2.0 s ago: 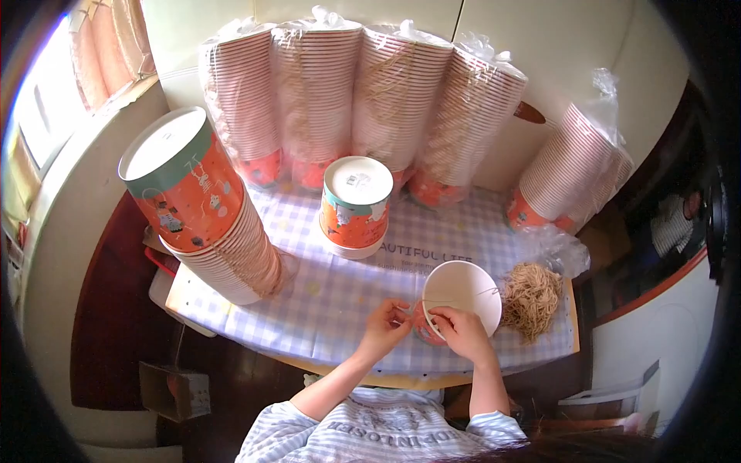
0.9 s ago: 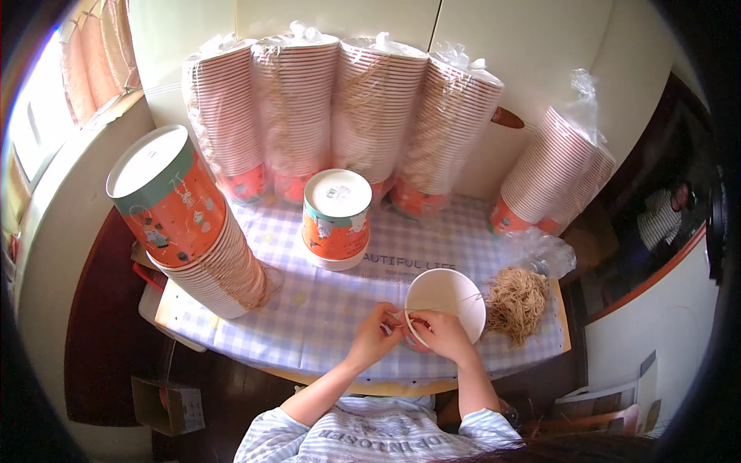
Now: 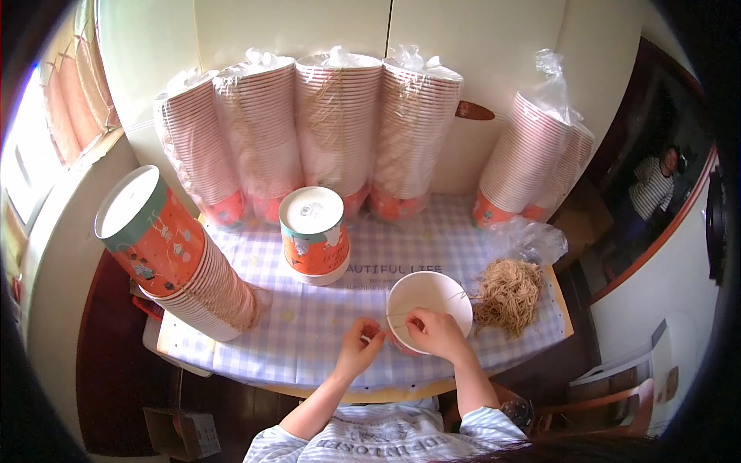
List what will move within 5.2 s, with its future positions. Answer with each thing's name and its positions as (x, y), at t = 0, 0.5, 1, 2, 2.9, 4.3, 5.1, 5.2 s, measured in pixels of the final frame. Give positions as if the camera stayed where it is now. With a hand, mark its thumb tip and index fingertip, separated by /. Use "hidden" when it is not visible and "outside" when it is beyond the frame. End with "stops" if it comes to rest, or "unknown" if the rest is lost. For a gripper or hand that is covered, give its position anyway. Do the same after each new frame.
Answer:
piece of twine: (435, 309) (435, 307) (435, 306) (410, 314) (409, 313) (404, 315) stops
left hand: (383, 335)/(379, 327) (370, 328)/(362, 319) (375, 320)/(377, 317) (384, 313)/(385, 311) (387, 316)/(389, 311) (393, 318)/(392, 315) stops
right hand: (409, 326)/(410, 321) (408, 323)/(409, 319) (403, 320)/(397, 320) (394, 320)/(395, 313) (400, 316)/(401, 312) (397, 315)/(398, 310) (400, 324)/(401, 317) (399, 323)/(400, 316)

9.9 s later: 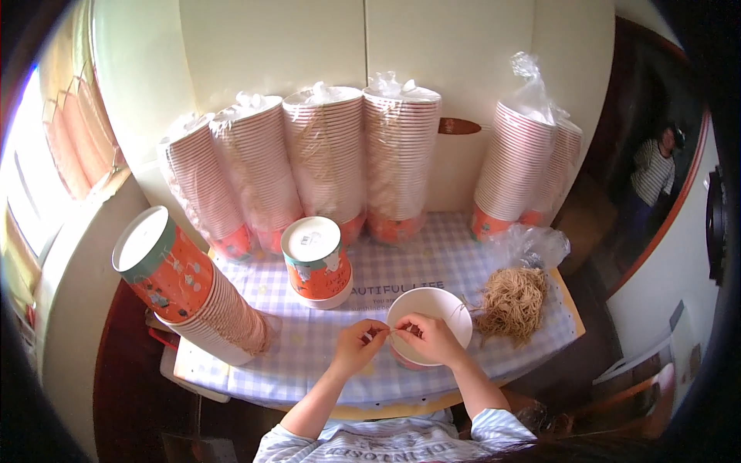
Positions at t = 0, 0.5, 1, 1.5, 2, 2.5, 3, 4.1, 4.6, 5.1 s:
left hand: (383, 333)/(385, 327) (387, 328)/(383, 314) (395, 337)/(393, 331) (396, 337)/(396, 335) (391, 334)/(388, 327) (383, 338)/(380, 333) (397, 339)/(391, 328) (393, 342)/(390, 338) (394, 339)/(393, 335) (388, 336)/(387, 335)

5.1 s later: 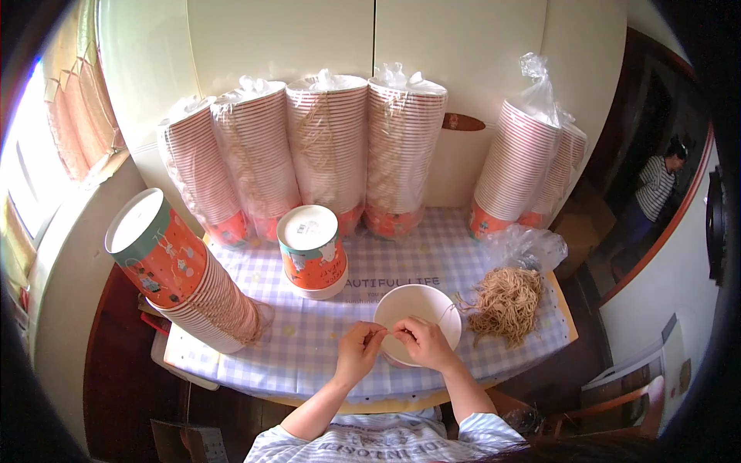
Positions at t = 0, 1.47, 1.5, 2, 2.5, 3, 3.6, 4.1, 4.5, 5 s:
orange and green paper bucket: (417, 324) (415, 324) (415, 324) (407, 316) (407, 317) (400, 314) (393, 307) stops
piece of twine: (394, 333) (395, 364) (395, 365) (390, 360) (386, 362) (378, 353) stops
left hand: (382, 331)/(381, 330) (373, 361)/(374, 358) (373, 362)/(374, 358) (371, 363)/(370, 359) (380, 364)/(384, 362) (371, 354)/(373, 353) (371, 347)/(375, 348) (370, 351)/(375, 352) (371, 346)/(374, 347) (369, 337)/(372, 340)
right hand: (397, 332)/(398, 330) (396, 378)/(395, 371) (395, 380)/(394, 371) (388, 374)/(388, 370) (390, 373)/(390, 371) (397, 379)/(400, 380) (379, 372)/(382, 368) (380, 370)/(381, 369) (384, 373)/(382, 374) (385, 373)/(383, 375)

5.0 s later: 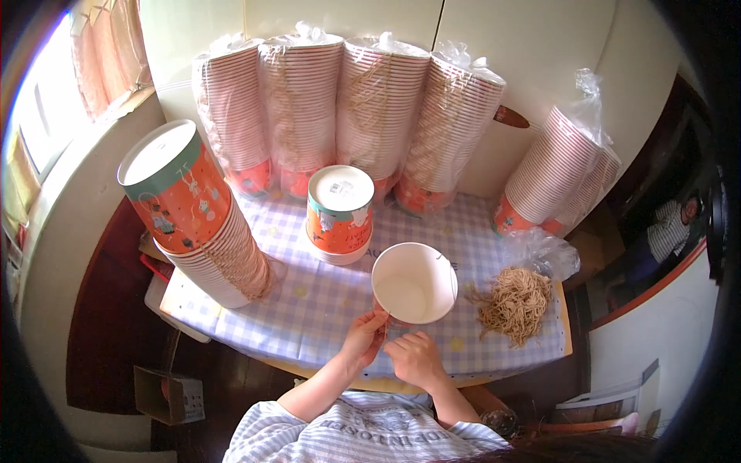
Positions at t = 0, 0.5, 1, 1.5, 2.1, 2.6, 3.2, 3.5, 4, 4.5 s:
orange and green paper bucket: (413, 285) (417, 287) (371, 334) (291, 326) (112, 144) (164, 172) (168, 186) (170, 187) stops
piece of twine: (386, 333) (400, 334) (398, 327) (338, 267) (201, 140) hidden hidden hidden hidden hidden
left hand: (384, 312)/(386, 315) (375, 305)/(379, 293) (323, 310)/(325, 303) (258, 378)/(223, 284) (163, 213)/(78, 181) (188, 218)/(132, 176) (193, 232)/(137, 191) (193, 233)/(137, 193) (190, 236)/(136, 205) (307, 255)/(299, 237)
right hand: (395, 352)/(392, 353) (411, 354)/(416, 350) (414, 364)/(418, 335) (364, 303)/(369, 281) (172, 78)/(184, 68) (204, 186)/(210, 118) (203, 212)/(217, 136) (205, 212)/(216, 137) (229, 228)/(236, 179) (339, 357)/(326, 339)

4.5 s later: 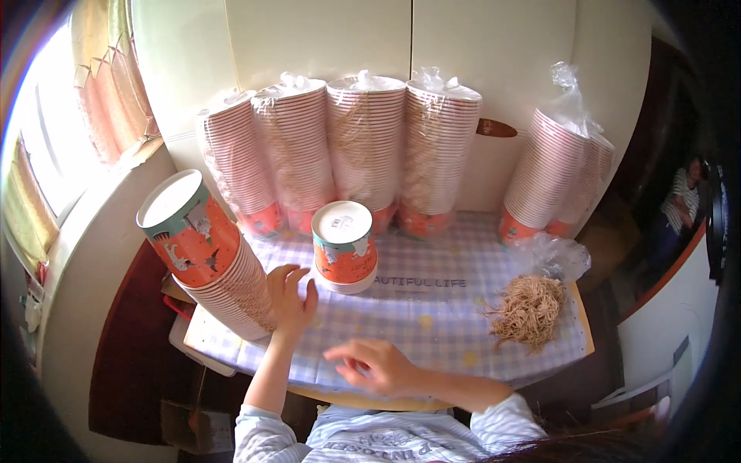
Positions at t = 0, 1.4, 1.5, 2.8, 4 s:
orange and green paper bucket: (344, 242) (331, 210) (327, 206) (419, 322) (407, 322)
left hand: (312, 284)/(303, 269) (311, 226)/(300, 213) (307, 224)/(296, 211) (374, 336)/(378, 329) (370, 321)/(369, 309)
right hand: (343, 372)/(329, 355) (378, 359)/(371, 340) (376, 360)/(370, 341) (416, 362)/(465, 310) (481, 315)/(483, 313)

